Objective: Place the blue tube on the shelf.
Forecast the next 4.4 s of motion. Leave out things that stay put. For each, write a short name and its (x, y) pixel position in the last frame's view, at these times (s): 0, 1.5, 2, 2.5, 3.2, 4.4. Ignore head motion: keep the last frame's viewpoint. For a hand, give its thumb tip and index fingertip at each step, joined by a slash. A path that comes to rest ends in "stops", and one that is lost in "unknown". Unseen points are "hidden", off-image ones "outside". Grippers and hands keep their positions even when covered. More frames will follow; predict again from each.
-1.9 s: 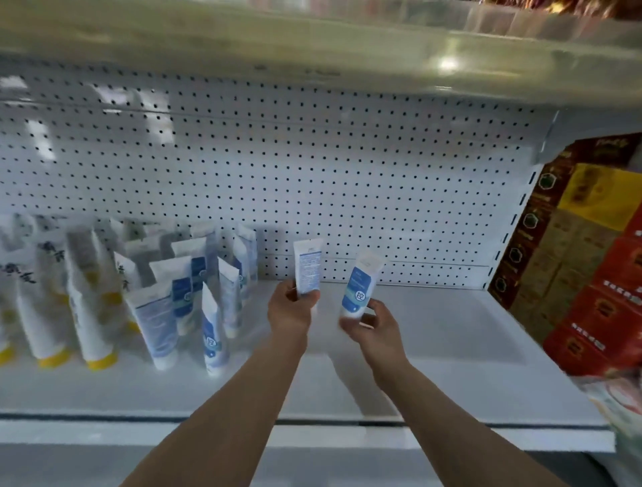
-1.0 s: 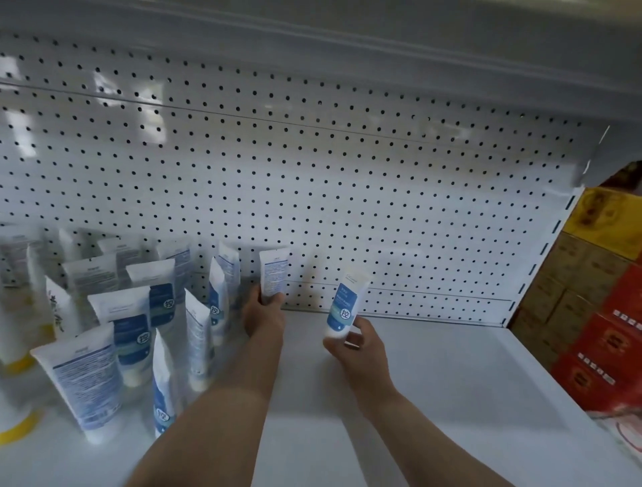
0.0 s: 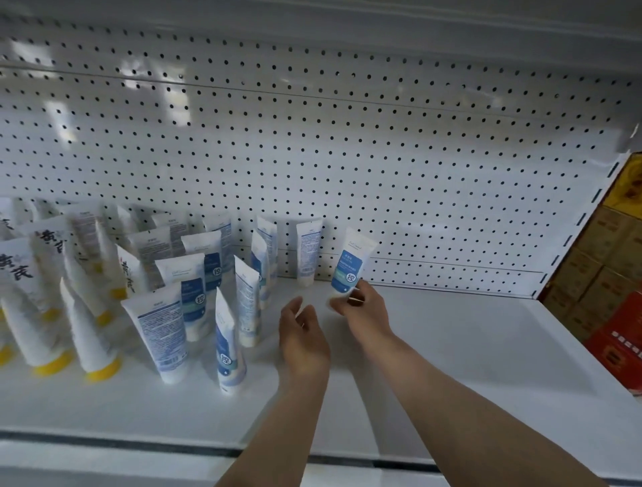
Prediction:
white and blue tube: (350, 263) (304, 261) stops
left hand: (303, 310)/(297, 300) (475, 424)/(463, 412) outside outside outside (427, 425)/(441, 426)
right hand: (328, 301)/(339, 284) (534, 409)/(535, 386) outside outside outside (476, 478)/(473, 445)

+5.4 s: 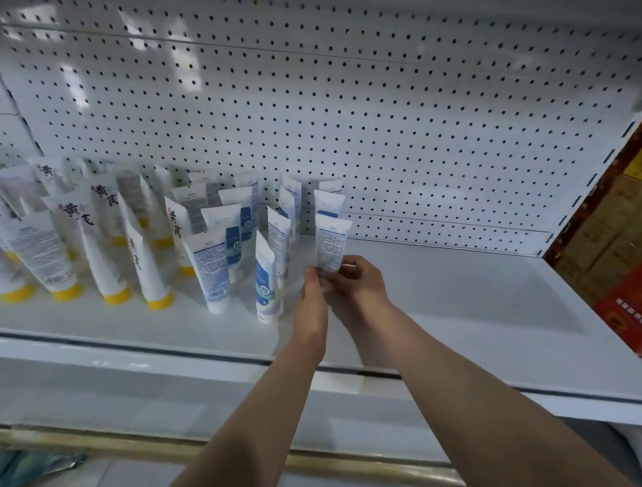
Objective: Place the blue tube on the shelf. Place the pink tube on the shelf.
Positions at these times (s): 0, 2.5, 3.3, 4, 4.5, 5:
white and blue tube: (330, 248) hidden hidden hidden (317, 232) (317, 232)
white and blue tube: outside outside outside outside outside (479, 394)
pink tube: outside outside outside outside outside (613, 440)
left hand: (311, 267)/(325, 272) outside outside outside outside (519, 440)/(497, 398)
right hand: (320, 278)/(328, 266) outside outside outside outside outside/(579, 471)

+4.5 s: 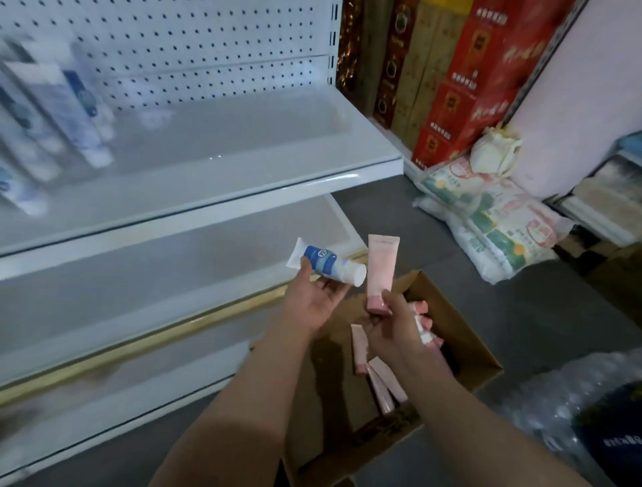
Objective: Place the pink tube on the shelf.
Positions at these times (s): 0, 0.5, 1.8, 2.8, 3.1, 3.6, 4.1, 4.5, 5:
white and blue tube: (326, 263) (237, 186) (68, 137) (64, 148) stops
pink tube: (380, 273) (322, 177) (198, 103) (202, 87) (202, 79) (180, 77) (121, 59) stops
left hand: (312, 257)/(328, 264) (262, 202)/(249, 183) (83, 163)/(59, 141) (185, 116)/(183, 108) (214, 123)/(212, 114) (205, 117)/(196, 106) (142, 94)/(136, 90) (140, 101)/(131, 93) (146, 96)/(130, 96)
right hand: (377, 294)/(369, 293) (310, 216)/(304, 205) (196, 146)/(193, 133) (210, 129)/(214, 117) (222, 126)/(223, 120) (231, 117)/(236, 114) (186, 104)/(195, 94) (195, 92)/(190, 96) (212, 93)/(208, 98)

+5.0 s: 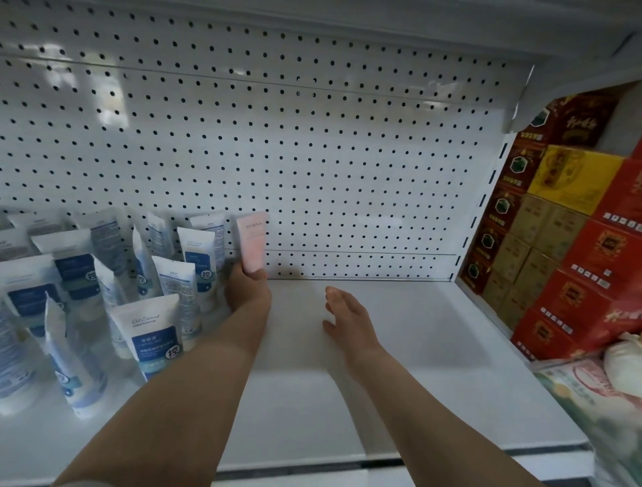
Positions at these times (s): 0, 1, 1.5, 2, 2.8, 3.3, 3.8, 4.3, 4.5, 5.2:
pink tube: hidden outside outside outside outside outside outside outside (445, 448) (315, 305)
pink tube: hidden outside outside outside outside outside outside outside outside (411, 334)
left hand: (262, 271)/(248, 267) outside unknown
right hand: (331, 292)/(324, 293) outside outside outside outside outside outside outside outside (388, 373)/(400, 349)

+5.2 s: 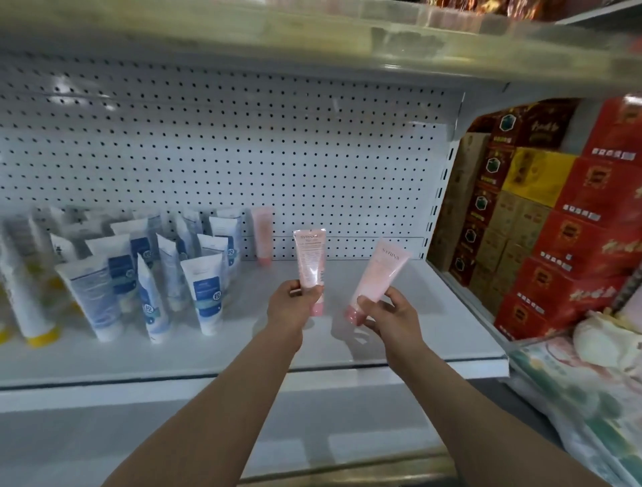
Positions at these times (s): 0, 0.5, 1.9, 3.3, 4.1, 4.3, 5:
pink tube: (311, 268) (271, 242) (262, 249) (266, 249) (261, 240) stops
pink tube: (377, 280) (331, 250) (299, 233) stops
left hand: (322, 287)/(311, 285) (280, 256)/(274, 260) (264, 261)/(259, 261) (264, 259)/(257, 262) (344, 302)/(313, 292) (409, 372)/(386, 357) outside
right hand: (360, 301)/(368, 288) (318, 270)/(324, 259) (296, 251)/(299, 246) (293, 252)/(304, 250) (378, 284)/(393, 285) (438, 340)/(447, 339) outside

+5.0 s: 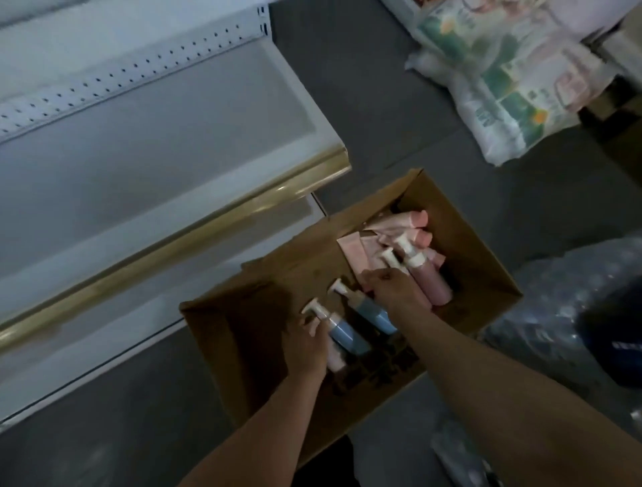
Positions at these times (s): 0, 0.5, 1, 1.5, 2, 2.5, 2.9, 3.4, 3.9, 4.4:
pink tube: (329, 348) (318, 336) (301, 333) (279, 313) (244, 221) outside hidden outside outside outside
pink tube: (355, 258) (351, 262) (347, 265) (352, 272) (388, 171) outside outside outside outside outside
left hand: (325, 318)/(311, 323) (337, 348)/(328, 354) (320, 338)/(305, 342) (296, 313)/(282, 314) (297, 242)/(259, 220) outside outside outside outside outside
right hand: (361, 272)/(365, 284) (352, 279)/(363, 283) (340, 281)/(351, 287) (334, 301)/(348, 295) (341, 228)/(358, 203) outside outside outside outside outside

